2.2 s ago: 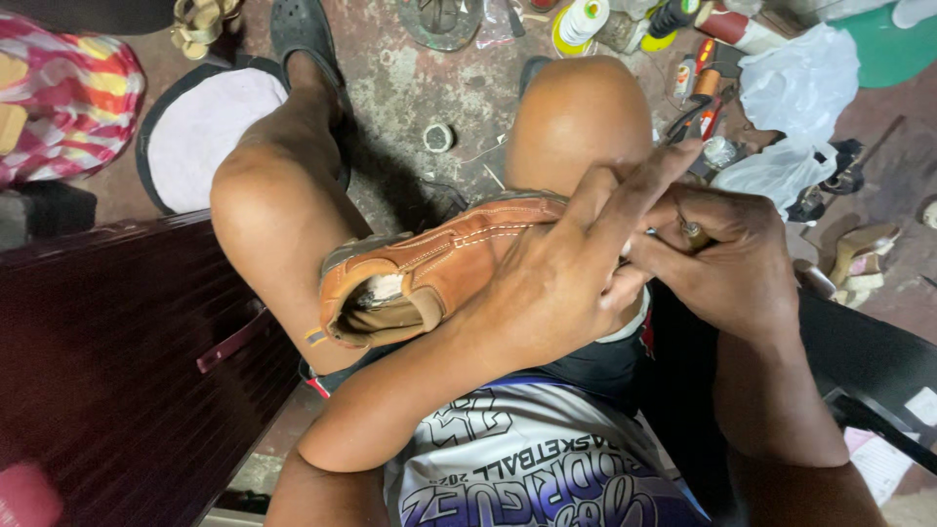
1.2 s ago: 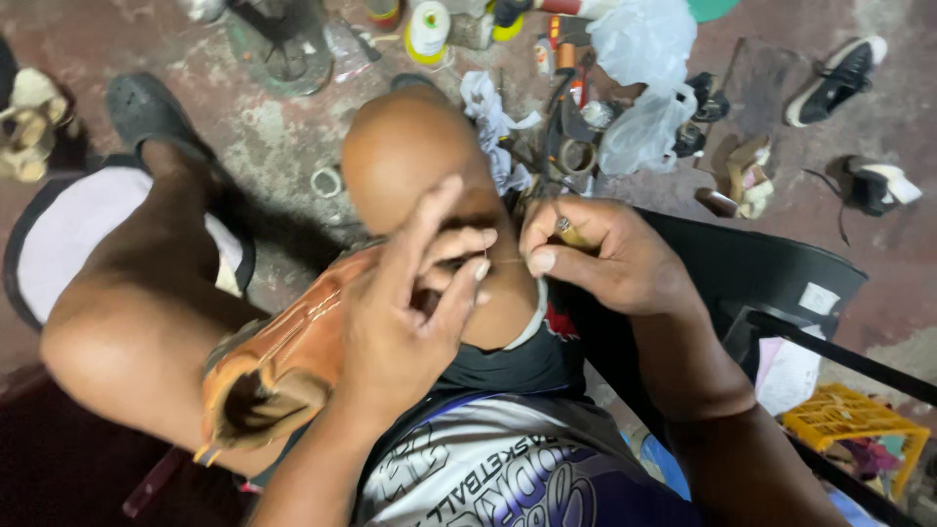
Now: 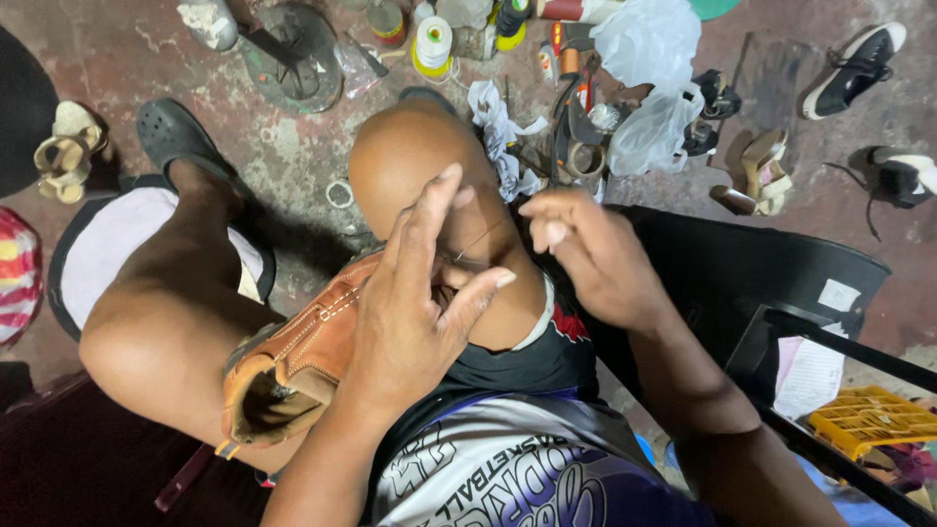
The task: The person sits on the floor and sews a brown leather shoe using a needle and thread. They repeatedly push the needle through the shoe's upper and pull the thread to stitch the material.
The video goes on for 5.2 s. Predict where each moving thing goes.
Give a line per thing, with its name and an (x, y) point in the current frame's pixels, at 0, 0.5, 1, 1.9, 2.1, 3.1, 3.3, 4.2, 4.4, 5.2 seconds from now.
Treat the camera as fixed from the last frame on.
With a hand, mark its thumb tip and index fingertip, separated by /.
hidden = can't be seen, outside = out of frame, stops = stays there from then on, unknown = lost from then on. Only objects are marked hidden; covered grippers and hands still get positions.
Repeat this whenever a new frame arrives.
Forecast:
brown leather shoe: (325, 334) (292, 380) (361, 346) (354, 348) (372, 339) (360, 345) (364, 344) (355, 340) (353, 345) (347, 346)
wooden-handled stitching awl: hidden (535, 276) (517, 267) (502, 265) (513, 260) (511, 269) (511, 279) (528, 247) (485, 268) (479, 243)
thin sewing thread: (476, 246) (476, 287) (464, 270) (263, 466) (235, 495) hidden hidden hidden hidden hidden
left hand: (501, 282)/(445, 172) (431, 329)/(410, 271) (370, 416)/(338, 401) (281, 468)/(236, 464) (204, 518)/outside (344, 408)/(329, 420) (342, 406)/(326, 436) (338, 399)/(332, 380) (349, 401)/(338, 380) (334, 402)/(348, 338)
right hand: (557, 224)/(546, 208) (521, 288)/(507, 224) (471, 301)/(469, 234) (456, 297)/(456, 241) (464, 288)/(467, 235) (466, 303)/(465, 246) (466, 320)/(463, 242) (488, 266)/(505, 274) (454, 272)/(474, 285) (449, 246)/(469, 264)

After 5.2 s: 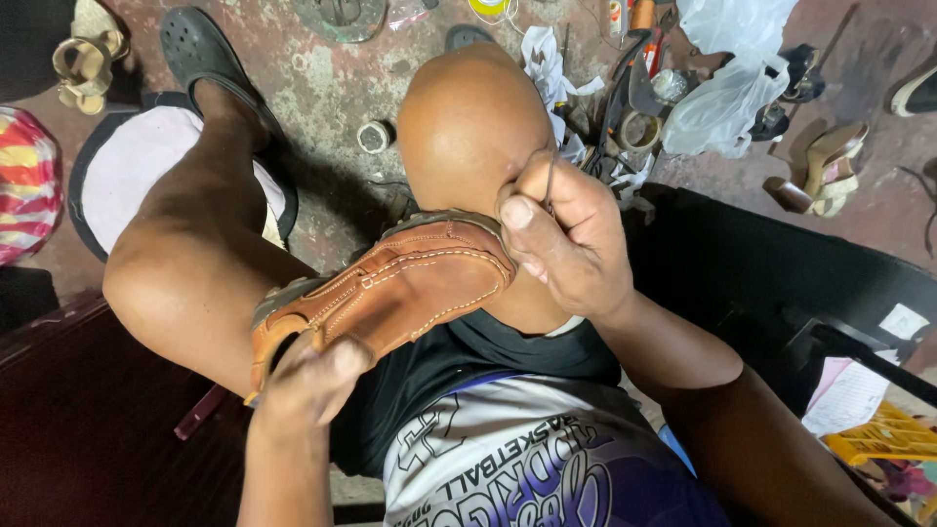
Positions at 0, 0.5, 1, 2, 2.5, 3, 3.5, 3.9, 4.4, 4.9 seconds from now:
brown leather shoe: (381, 297) (391, 283) (370, 302) (357, 298) (366, 293) (365, 299) (361, 296) (376, 310) stops
wooden-handled stitching awl: (549, 205) (568, 250) (544, 261) (505, 280) (509, 275) (517, 283) (504, 279) (563, 278) (667, 237) (622, 228)
thin sewing thread: hidden hidden (514, 204) (514, 204) (514, 204) (514, 204) (514, 204) (260, 397) hidden hidden
left hand: (362, 354)/(377, 288) (374, 357)/(406, 261) (358, 387)/(351, 278) (378, 396)/(382, 301) (383, 393)/(420, 296) (399, 376)/(415, 294) (382, 366)/(407, 295) (239, 412)/(264, 414) (355, 394)/(321, 383) (306, 383)/(326, 370)
right hand: (516, 204)/(532, 228) (566, 201)/(559, 223) (556, 310)/(532, 283) (546, 294)/(513, 270) (548, 288)/(526, 270) (527, 285)/(534, 276) (515, 281)/(525, 274) (532, 282)/(530, 270) (629, 242)/(617, 223) (597, 236)/(589, 224)

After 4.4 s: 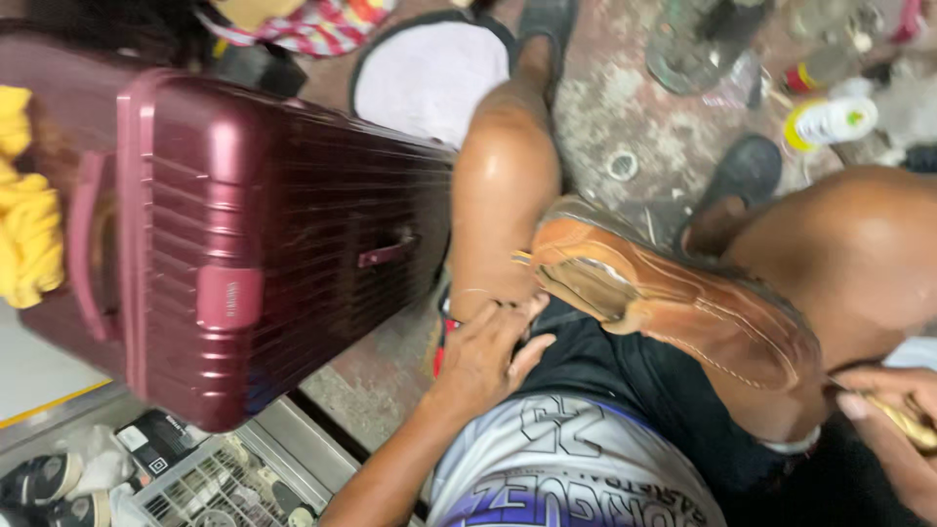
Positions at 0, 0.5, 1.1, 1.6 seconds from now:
brown leather shoe: (671, 300) (671, 300) (651, 281) (640, 272)
wooden-handled stitching awl: (896, 417) (862, 378) (852, 371) (821, 354)
left hand: (544, 338)/(527, 310) (551, 301)/(565, 303) (591, 305)/(569, 298) (599, 306)/(633, 282)
right hand: (845, 394)/(840, 371) (827, 368)/(823, 353) (865, 389)/(871, 375) (809, 361)/(840, 356)

